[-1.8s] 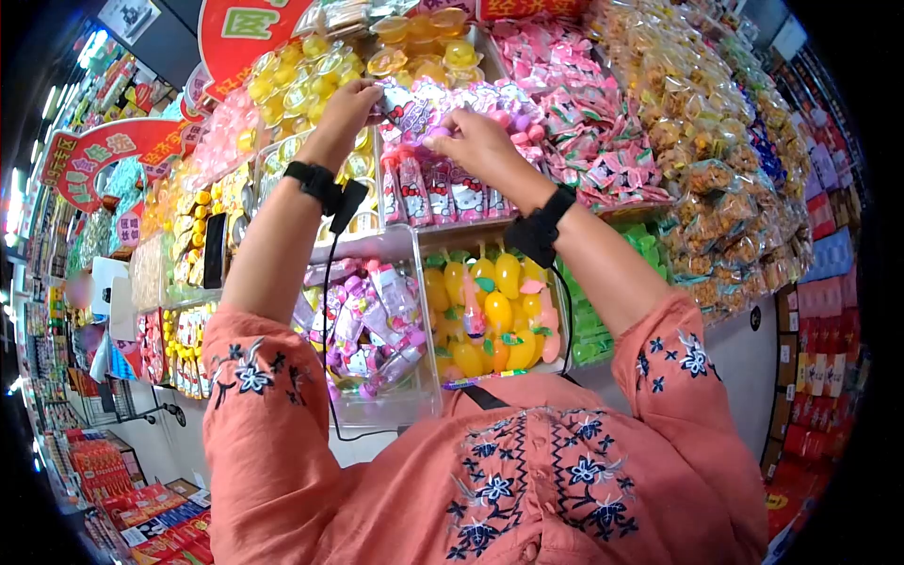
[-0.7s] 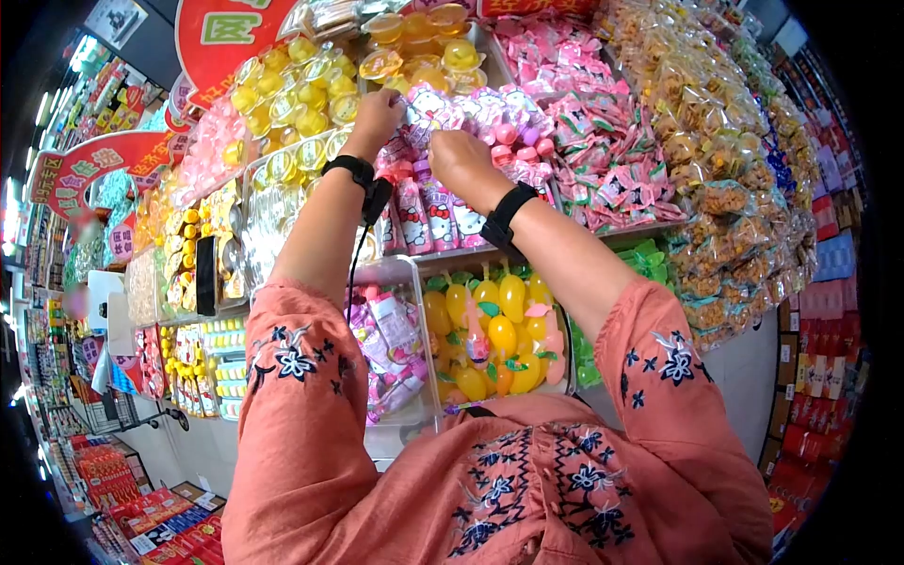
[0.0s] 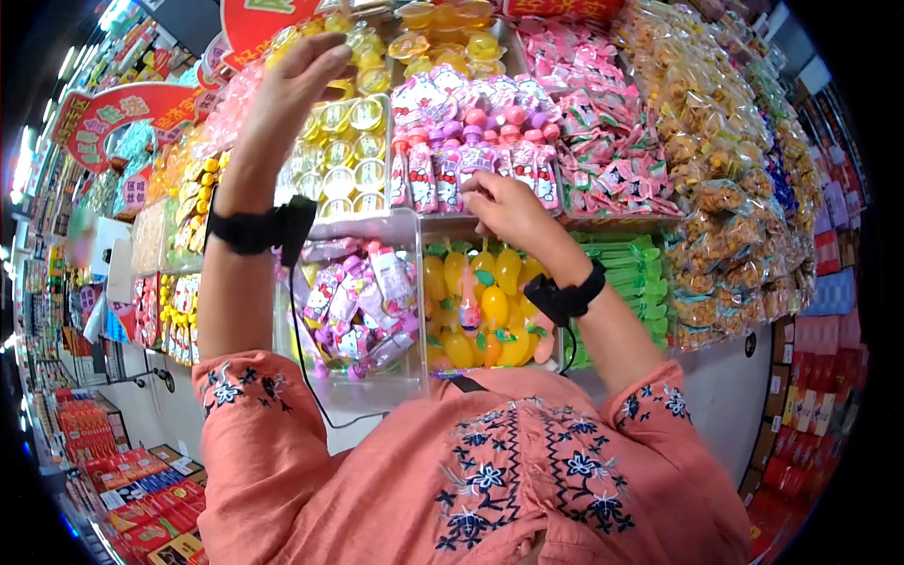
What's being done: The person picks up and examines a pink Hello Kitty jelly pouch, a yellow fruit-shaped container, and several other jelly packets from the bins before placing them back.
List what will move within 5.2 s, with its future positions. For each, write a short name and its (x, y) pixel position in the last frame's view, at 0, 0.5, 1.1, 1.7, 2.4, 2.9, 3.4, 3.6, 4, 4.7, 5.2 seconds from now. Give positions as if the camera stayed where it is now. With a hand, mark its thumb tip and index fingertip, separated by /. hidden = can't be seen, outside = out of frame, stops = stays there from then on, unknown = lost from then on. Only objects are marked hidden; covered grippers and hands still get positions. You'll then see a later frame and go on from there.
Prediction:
Hello Kitty jelly pouch with purple cap: hidden (305, 353) (305, 353) (305, 353) (310, 352) (314, 350) (526, 331) (556, 310) (524, 236) (405, 86) (407, 96)
left hand: (342, 47)/(349, 38) (228, 246)/(236, 212) (301, 321)/(299, 306) (292, 308)/(291, 296) (314, 316)/(297, 306) (309, 316)/(298, 311) (459, 336)/(479, 324) (512, 325)/(514, 307) (496, 209)/(486, 219) (393, 85)/(399, 96) (410, 101)/(398, 114)
right hand: (465, 199)/(464, 197) (442, 272)/(435, 264) (412, 322)/(409, 316) (410, 322)/(412, 317) (438, 327)/(437, 322) (488, 314)/(481, 310) (502, 264)/(460, 286) (520, 240)/(499, 237) (508, 181)/(495, 184) (503, 175)/(478, 179) (508, 187)/(482, 191)

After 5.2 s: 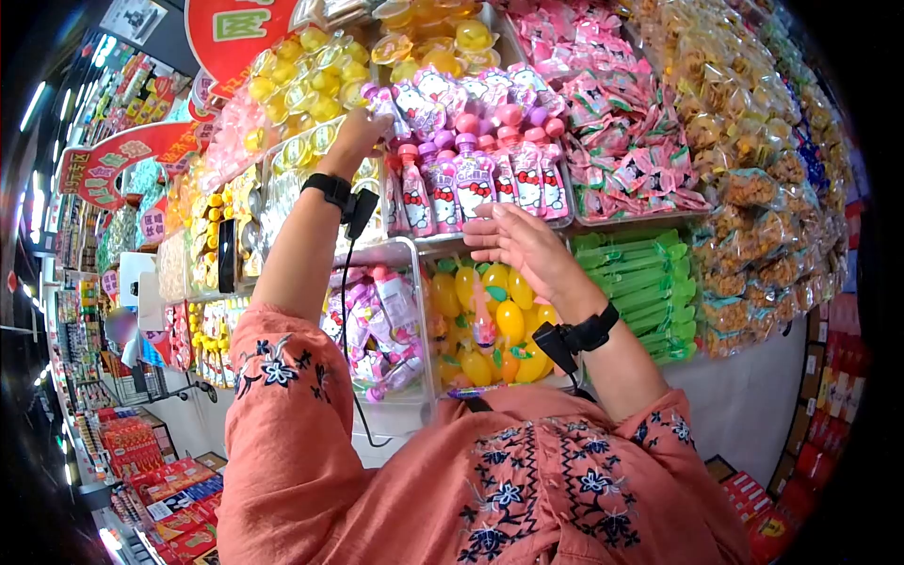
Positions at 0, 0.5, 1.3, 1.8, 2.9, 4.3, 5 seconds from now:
Hello Kitty jelly pouch with purple cap: (386, 114) (376, 112) (366, 110) (388, 114) (390, 109) (394, 103) (394, 113)
left hand: (394, 115)/(386, 129) (400, 113)/(392, 123) (384, 120)/(387, 123) (388, 123)/(386, 128) (415, 120)/(387, 133) (360, 98)/(373, 98) (385, 100)/(374, 91)
right hand: (502, 209)/(477, 213) (495, 218)/(474, 224) (494, 227)/(477, 235) (490, 230)/(475, 236) (493, 237)/(478, 247) (416, 105)/(416, 98) (409, 137)/(422, 123)

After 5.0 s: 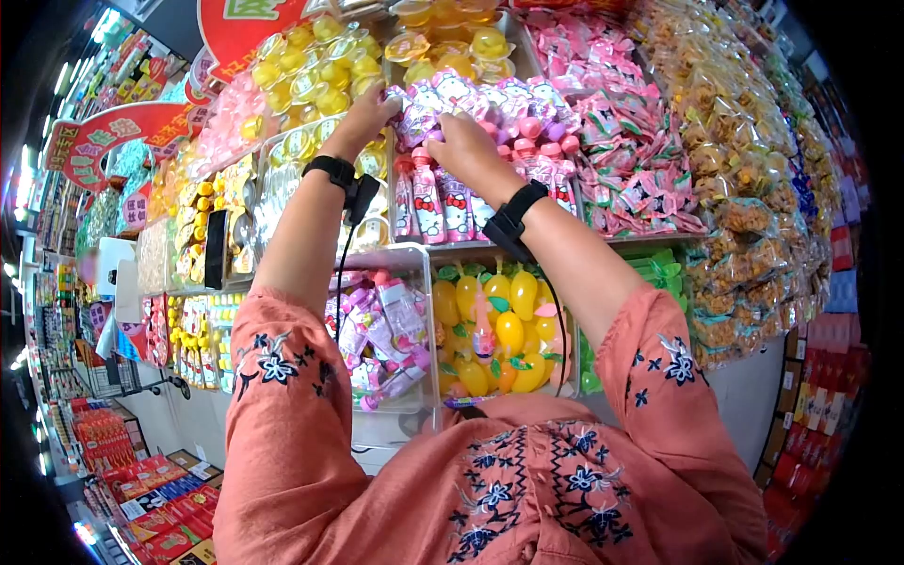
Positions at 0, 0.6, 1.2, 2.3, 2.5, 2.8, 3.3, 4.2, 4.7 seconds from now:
Hello Kitty jelly pouch with purple cap: (414, 113) (409, 108) (398, 116) (396, 127) (397, 128) (398, 129) (392, 131) (409, 129) (401, 141)
left hand: (403, 99)/(390, 88) (407, 84)/(388, 75) (404, 103)/(396, 84) (394, 100)/(397, 104) (400, 105)/(391, 110) (414, 126)/(391, 130) (401, 129)/(384, 139) (418, 117)/(397, 103) (408, 128)/(396, 116)
right hand: (427, 140)/(441, 126) (422, 132)/(436, 119) (412, 141)/(417, 130) (437, 147)/(432, 143) (446, 156)/(439, 153) (460, 173)/(454, 169) (482, 193)/(474, 188) (481, 198)/(476, 194) (489, 209)/(481, 201)

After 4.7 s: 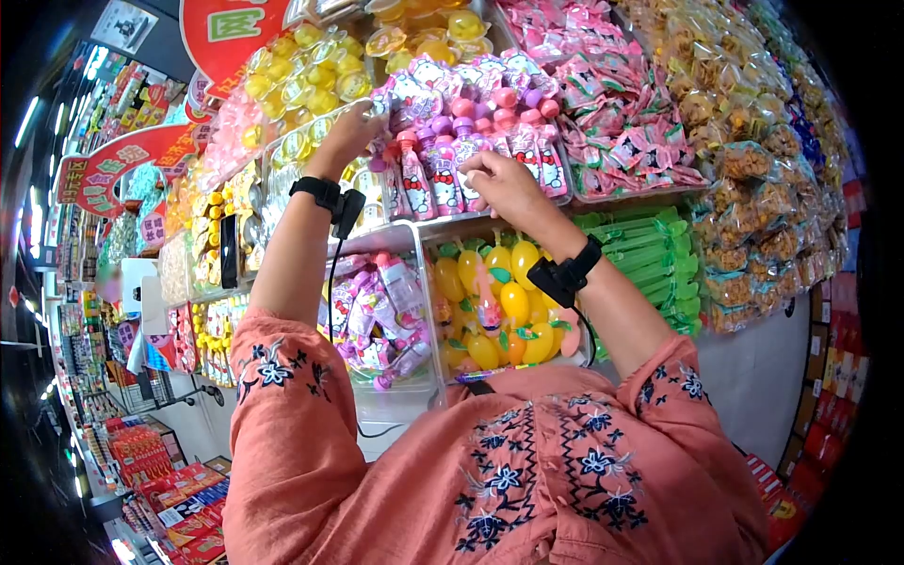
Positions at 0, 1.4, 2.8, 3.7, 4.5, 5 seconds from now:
left hand: (389, 115)/(379, 106) (388, 115)/(382, 134) (411, 98)/(378, 89) (382, 182)/(371, 139) (430, 385)/(413, 369) (425, 380)/(414, 373)
right hand: (468, 178)/(462, 173) (521, 207)/(514, 202) (519, 211)/(510, 207) (612, 230)/(597, 222) (505, 295)/(499, 288) (412, 119)/(424, 111)

